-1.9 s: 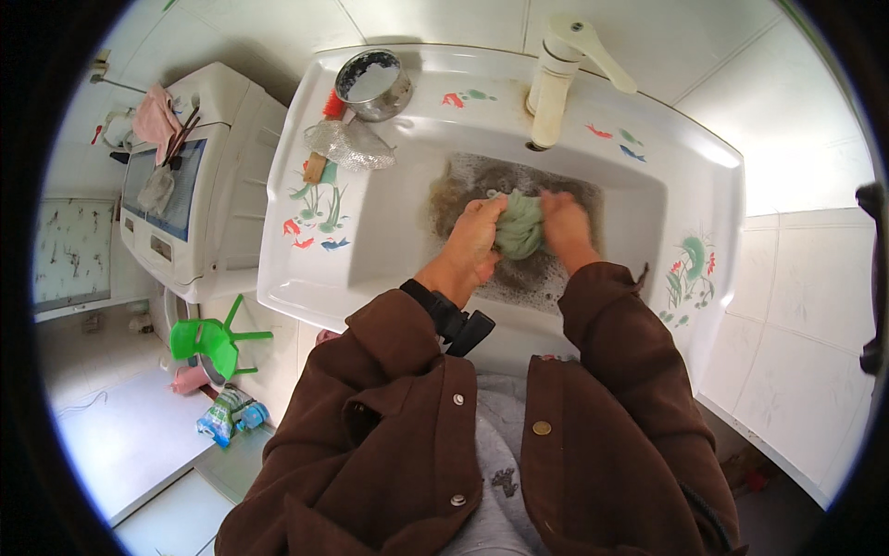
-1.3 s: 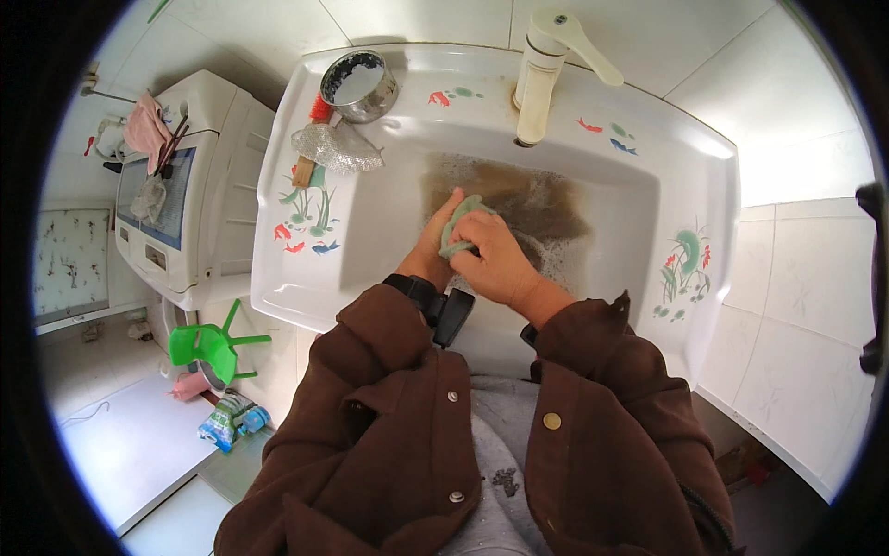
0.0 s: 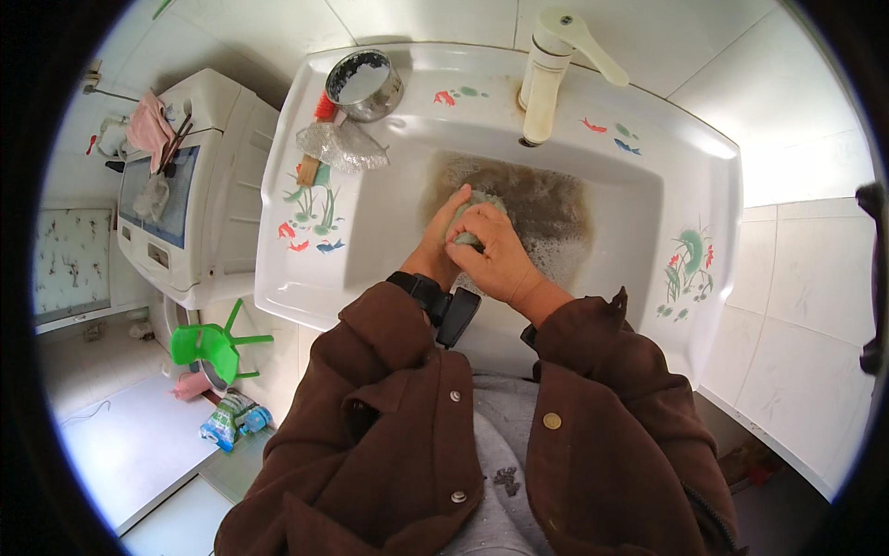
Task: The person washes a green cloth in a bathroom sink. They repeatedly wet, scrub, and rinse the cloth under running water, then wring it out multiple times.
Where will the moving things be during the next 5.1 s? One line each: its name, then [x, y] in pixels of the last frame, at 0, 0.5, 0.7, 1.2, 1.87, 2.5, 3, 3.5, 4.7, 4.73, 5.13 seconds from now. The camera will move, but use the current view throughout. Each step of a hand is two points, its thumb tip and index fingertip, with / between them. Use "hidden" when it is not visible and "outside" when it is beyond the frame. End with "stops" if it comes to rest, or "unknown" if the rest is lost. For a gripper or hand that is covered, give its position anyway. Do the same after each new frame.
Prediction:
green cloth: [472, 220] [498, 225] [513, 226] [515, 239] [502, 218] [413, 211] [420, 214] [426, 216] [426, 225] stops
left hand: [466, 189]/[490, 209] [489, 186]/[507, 196] [481, 170]/[523, 187] [534, 265]/[543, 243] [523, 243]/[517, 216] [376, 191]/[429, 193] [380, 196]/[432, 193] [389, 195]/[434, 197] [394, 203]/[428, 203] stops
right hand: [461, 241]/[457, 239] [506, 187]/[509, 195] [531, 174]/[512, 190] [491, 222]/[497, 221] [501, 194]/[506, 196] [525, 228]/[523, 211] [526, 214]/[525, 205] [520, 214]/[516, 200] [542, 230]/[549, 195] [526, 227]/[534, 192] [524, 216]/[532, 184]

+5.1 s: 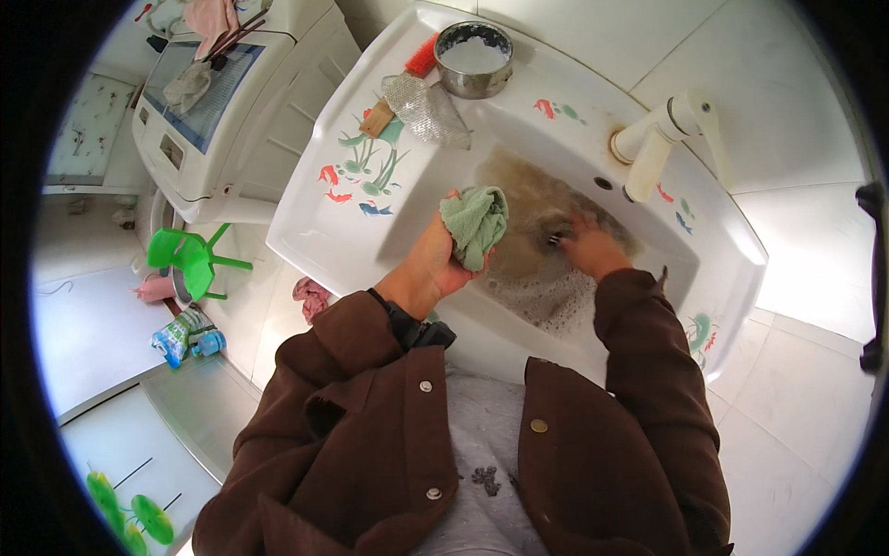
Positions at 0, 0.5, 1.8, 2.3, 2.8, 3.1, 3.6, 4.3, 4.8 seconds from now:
green cloth: [475, 224] [486, 222] [513, 233] [520, 237] [499, 238] [496, 241] [495, 242] [493, 242] [506, 242]
left hand: [453, 191]/[485, 205] [468, 188]/[494, 201] [518, 220]/[521, 220] [520, 220]/[524, 225] [505, 215]/[514, 224] [501, 214]/[501, 225] [501, 217]/[505, 225] [497, 222]/[505, 227] [509, 227]/[518, 232]
right hand: [562, 244]/[578, 215] [542, 271]/[547, 257] [583, 280]/[590, 282] [583, 279]/[590, 273] [582, 284]/[594, 274] [587, 286]/[597, 278] [599, 284]/[607, 275] [537, 285]/[548, 245] [548, 257]/[559, 235]

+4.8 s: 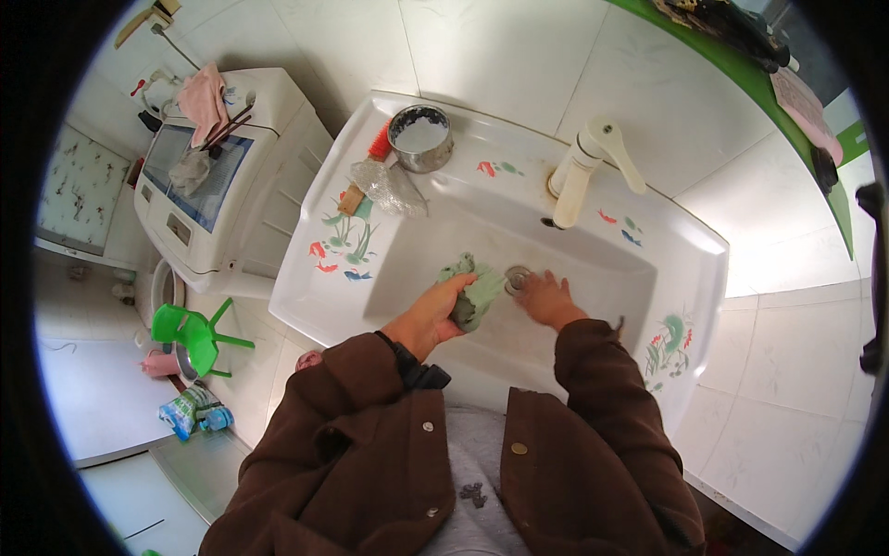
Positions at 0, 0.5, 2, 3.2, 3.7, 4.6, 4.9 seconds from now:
green cloth: [474, 291] [518, 269] [524, 274] [533, 272] [541, 267] [539, 267] [529, 262]
left hand: [473, 276]/[484, 280] [511, 270]/[518, 257] [528, 246]/[536, 255] [533, 242]/[540, 253] [517, 269]/[494, 238] [516, 234]/[544, 255] [517, 233]/[539, 252]
right hand: [519, 299]/[527, 279] [626, 175]/[617, 178] [543, 236]/[551, 245] [555, 235]/[552, 243] [587, 229]/[566, 232] [559, 247]/[555, 234] [517, 264]/[529, 261]

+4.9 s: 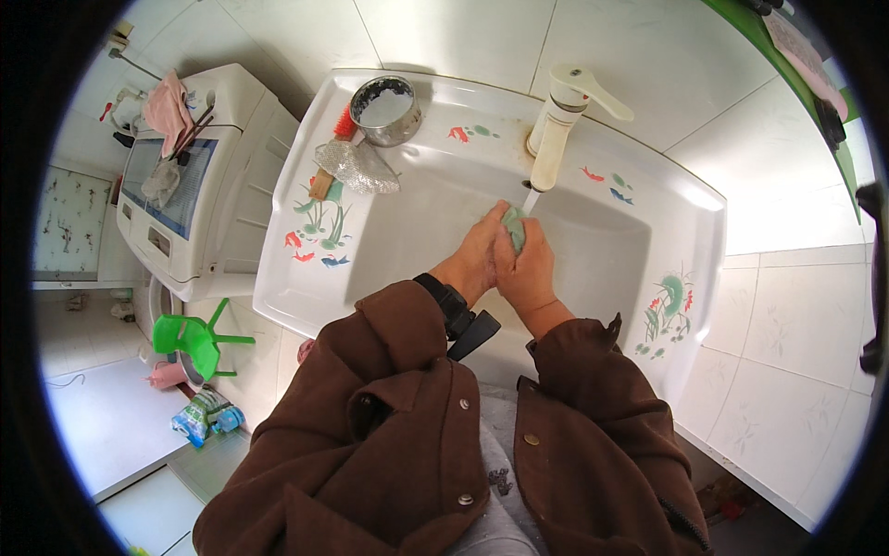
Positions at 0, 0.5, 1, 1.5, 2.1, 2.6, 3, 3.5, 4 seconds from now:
green cloth: [513, 229] [519, 239] [492, 248] [501, 247] [514, 252] [478, 267] [475, 254] [516, 245] [475, 248]
left hand: [497, 199]/[523, 217] [496, 213]/[512, 216] [485, 222]/[499, 224] [494, 224]/[506, 219] [474, 221]/[480, 228] [468, 220]/[489, 239] [487, 219]/[501, 229] [482, 232]/[466, 243] [471, 215]/[491, 237]
right hand: [498, 232]/[512, 228] [566, 193]/[568, 207] [579, 127]/[610, 85] [584, 165]/[612, 126] [541, 251]/[555, 237] [493, 263]/[483, 253] [485, 230]/[489, 232] [542, 264]/[548, 244] [467, 258]/[466, 253]

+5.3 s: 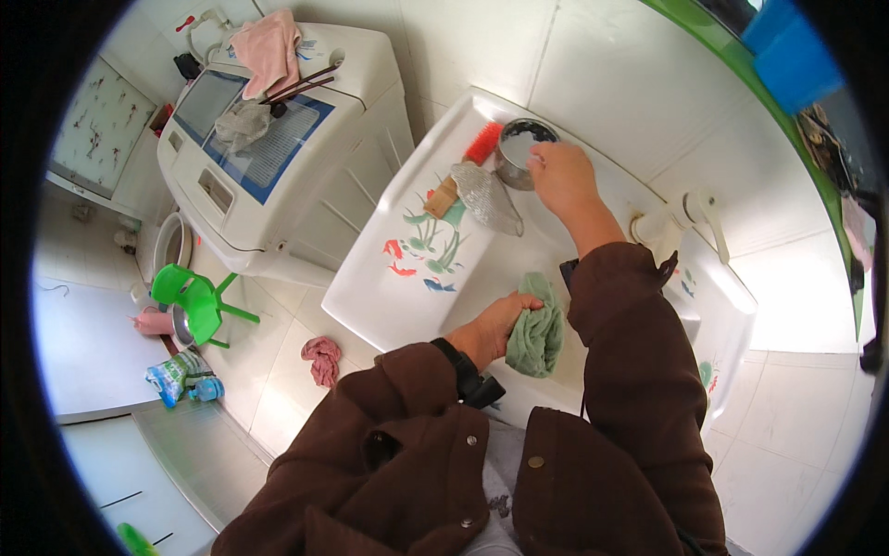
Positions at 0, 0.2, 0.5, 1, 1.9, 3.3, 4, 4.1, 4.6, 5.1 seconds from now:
green cloth: [535, 328] [525, 326] [522, 318] [549, 287] [595, 302] [581, 350] [606, 326] [616, 318] [599, 323] [583, 335]
left hand: [538, 300]/[550, 305] [529, 298]/[540, 303] [524, 291]/[537, 296] [539, 263]/[570, 269] [596, 294]/[614, 306] [593, 307]/[599, 321] [607, 326]/[609, 308] [600, 328]/[606, 301] [597, 280]/[600, 284] [592, 297]/[598, 306]
right hand: [529, 163]/[533, 156] [512, 178]/[521, 174] [509, 171]/[522, 169] [541, 319]/[551, 296] [576, 308]/[600, 286] [606, 298]/[604, 308] [629, 313]/[622, 305] [637, 317]/[643, 298] [622, 323]/[622, 311] [595, 310]/[592, 315]

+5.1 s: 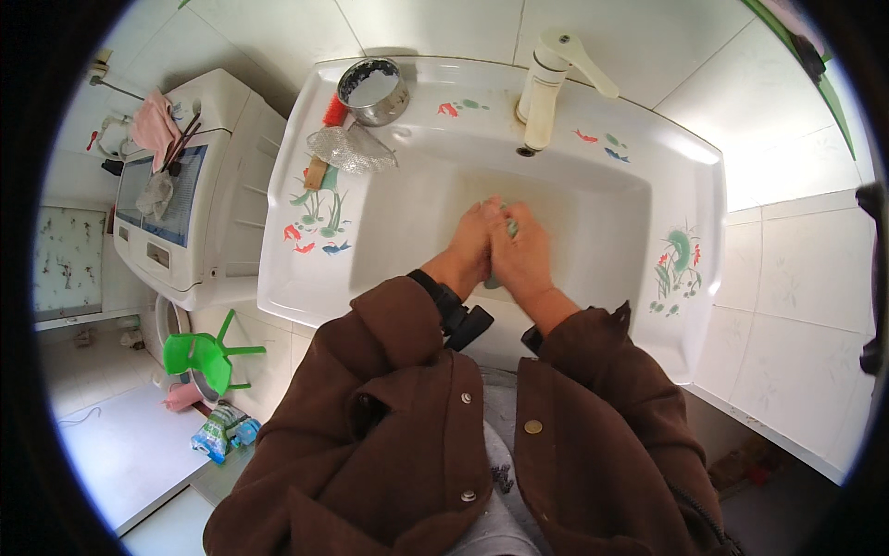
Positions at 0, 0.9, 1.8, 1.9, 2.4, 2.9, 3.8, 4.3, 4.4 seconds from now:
green cloth: [503, 243] [495, 227] [507, 233] [501, 230] [481, 251] [510, 221] [486, 231] [502, 226] [500, 230]
left hand: [498, 200]/[513, 207] [502, 207]/[511, 203] [481, 219]/[457, 228] [477, 216]/[469, 228] [488, 210]/[503, 217] [477, 213]/[459, 222] [487, 207]/[502, 214] [476, 217]/[452, 223] [474, 217]/[449, 225]
right hand: [498, 212]/[505, 219] [500, 219]/[503, 212] [531, 240]/[531, 239] [516, 240]/[514, 239] [485, 218]/[489, 218] [540, 221]/[557, 212] [488, 224]/[493, 215] [551, 242]/[549, 226] [542, 244]/[536, 230]

